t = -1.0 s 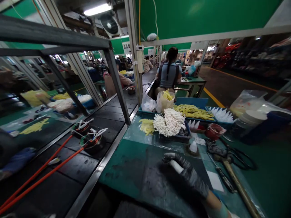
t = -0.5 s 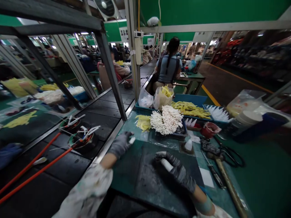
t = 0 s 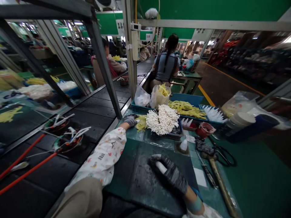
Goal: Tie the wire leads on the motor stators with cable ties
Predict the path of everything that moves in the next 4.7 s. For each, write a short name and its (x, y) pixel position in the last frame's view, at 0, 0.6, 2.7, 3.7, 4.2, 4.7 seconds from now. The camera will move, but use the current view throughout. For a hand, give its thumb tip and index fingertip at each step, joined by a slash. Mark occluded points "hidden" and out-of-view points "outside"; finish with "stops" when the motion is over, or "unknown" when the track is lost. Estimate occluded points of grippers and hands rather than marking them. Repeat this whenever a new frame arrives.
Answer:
bunch of long yellow sleeves: (186, 109) (186, 109) (180, 106) (179, 105) (178, 105) (181, 106)
left hand: (141, 120)/(139, 117) (136, 124)/(136, 121) (131, 124)/(131, 123) (132, 125)/(133, 124) stops
right hand: (153, 164)/(149, 159) (157, 162)/(152, 158) (186, 111)/(185, 106) (181, 111)/(181, 108) (182, 112)/(183, 109) (182, 115)/(183, 111)

